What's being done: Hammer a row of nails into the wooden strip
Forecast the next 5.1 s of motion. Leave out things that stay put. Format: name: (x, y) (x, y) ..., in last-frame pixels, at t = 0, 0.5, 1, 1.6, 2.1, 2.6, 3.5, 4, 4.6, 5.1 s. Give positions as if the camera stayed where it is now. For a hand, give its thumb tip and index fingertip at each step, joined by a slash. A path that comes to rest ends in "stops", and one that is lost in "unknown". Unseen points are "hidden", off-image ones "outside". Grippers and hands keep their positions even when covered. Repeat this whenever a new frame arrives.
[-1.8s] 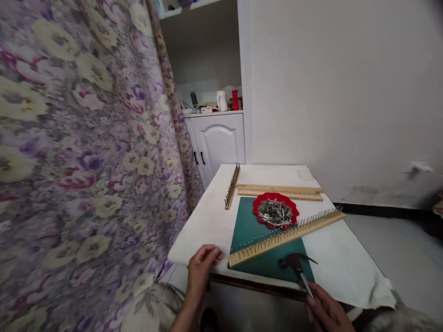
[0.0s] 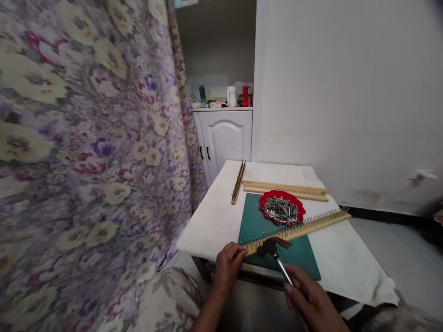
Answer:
claw hammer: (276, 256) (254, 252) (250, 251) (255, 244) (251, 248) (262, 246) hidden hidden (310, 266) (310, 268)
left hand: (244, 251)/(246, 256) (243, 253)/(243, 259) (242, 253)/(242, 260) (242, 252)/(244, 256) (243, 253)/(243, 258) (243, 253)/(245, 257) (253, 221)/(255, 223) (273, 213)/(274, 215) (272, 202)/(273, 203) (226, 238)/(225, 239)
right hand: (285, 283)/(277, 267) (263, 273)/(255, 260) (259, 271)/(251, 256) (263, 266)/(255, 255) (262, 271)/(252, 258) (270, 268)/(263, 256) unknown

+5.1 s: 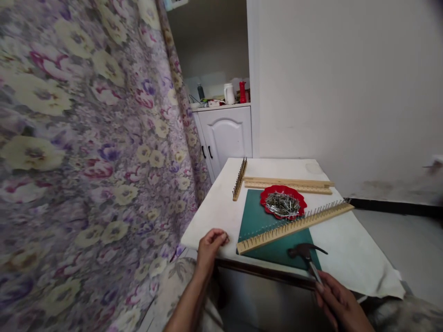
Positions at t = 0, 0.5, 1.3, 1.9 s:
claw hammer: (309, 261) (309, 262) (307, 261) (298, 254)
left hand: (226, 233)/(226, 235) (234, 242)/(235, 243) (236, 242)/(237, 245) (237, 243)/(239, 246)
right hand: (316, 281)/(308, 274) (313, 284)/(307, 274) (313, 282)/(308, 274) (302, 278)/(298, 263)

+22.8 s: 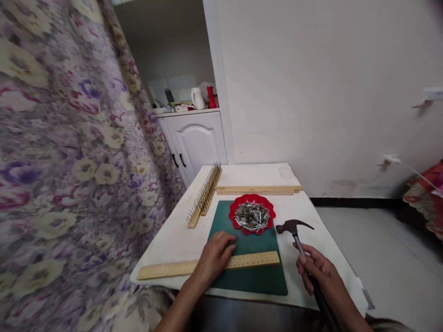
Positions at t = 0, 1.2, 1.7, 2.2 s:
left hand: (234, 246)/(237, 243) (258, 222)/(260, 222) (274, 243)/(275, 248) (275, 245)/(277, 251)

